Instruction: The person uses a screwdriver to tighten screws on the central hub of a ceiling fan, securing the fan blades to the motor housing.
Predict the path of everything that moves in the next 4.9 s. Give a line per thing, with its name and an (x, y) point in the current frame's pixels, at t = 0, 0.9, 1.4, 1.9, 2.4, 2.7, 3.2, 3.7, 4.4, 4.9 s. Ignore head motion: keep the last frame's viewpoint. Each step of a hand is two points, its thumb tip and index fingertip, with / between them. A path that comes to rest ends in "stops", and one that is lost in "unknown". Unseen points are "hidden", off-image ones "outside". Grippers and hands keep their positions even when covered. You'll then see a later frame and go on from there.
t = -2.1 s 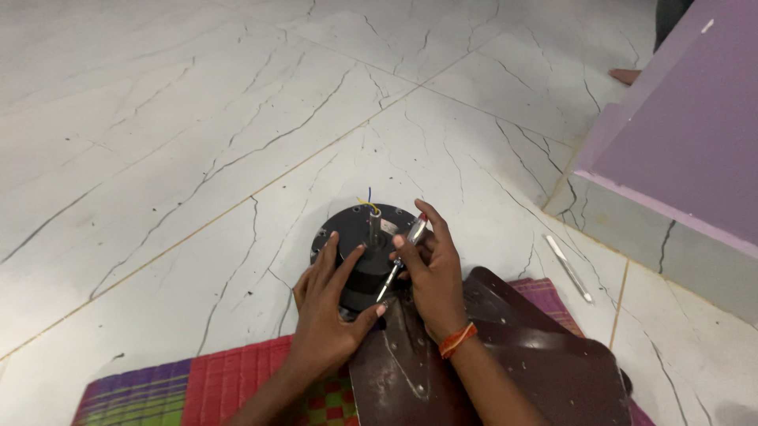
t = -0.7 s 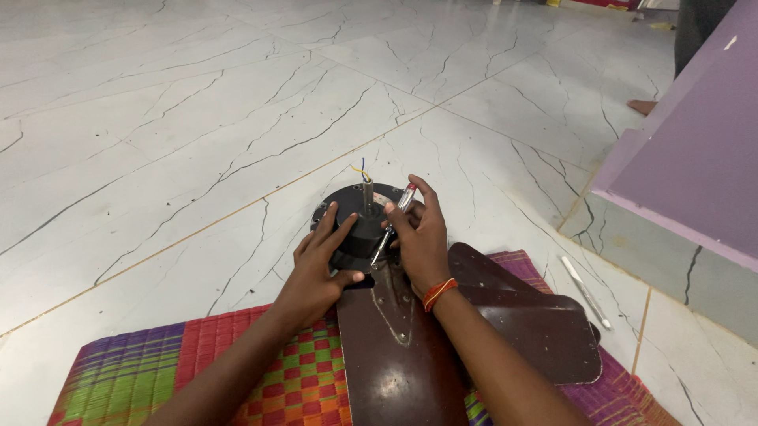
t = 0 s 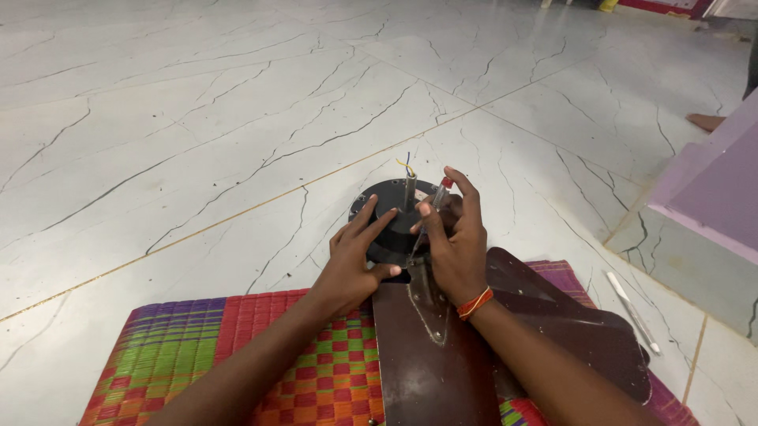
clear screwdriver with red cap: (432, 214) (423, 218) (412, 217) (412, 219) (405, 222) (404, 222) (407, 221) (403, 222) (413, 222) (416, 218)
right hand: (422, 207)/(445, 170) (414, 211)/(434, 169) (410, 212)/(422, 168) (400, 218)/(417, 177) (395, 220)/(401, 182) (397, 222)/(401, 182) (407, 214)/(407, 174) (400, 218)/(399, 177) (395, 219)/(419, 181) (397, 217)/(426, 184)

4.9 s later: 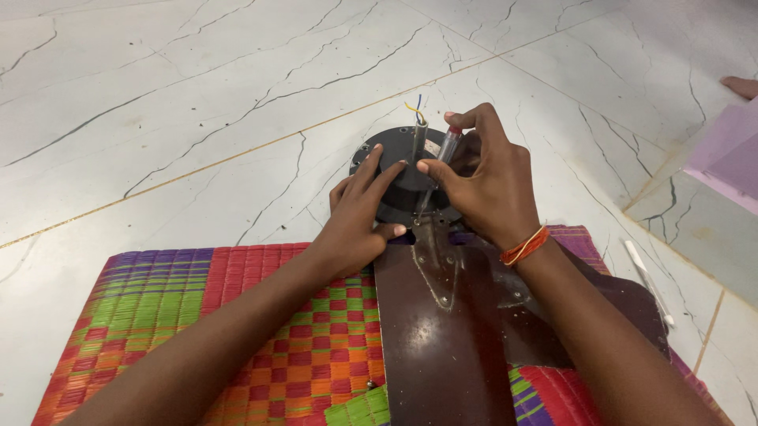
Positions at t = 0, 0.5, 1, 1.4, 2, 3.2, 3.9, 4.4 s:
clear screwdriver with red cap: (439, 167) (422, 171) (427, 172) (413, 175) (415, 177) (413, 181) (419, 172) (418, 178)
right hand: (417, 165)/(454, 126) (405, 171)/(429, 131) (406, 170)/(441, 132) (394, 181)/(404, 136) (403, 178)/(409, 134) (407, 174)/(413, 147) (415, 164)/(409, 126) (419, 166)/(406, 138)

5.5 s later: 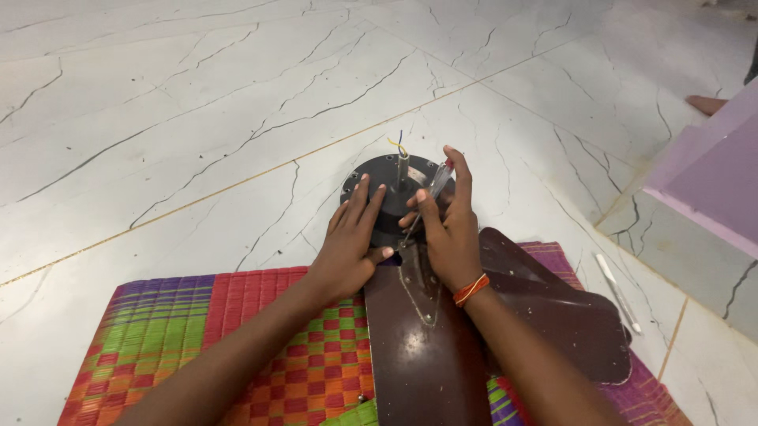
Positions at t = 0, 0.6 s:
right hand: (420, 193)/(449, 149) (430, 198)/(462, 163)

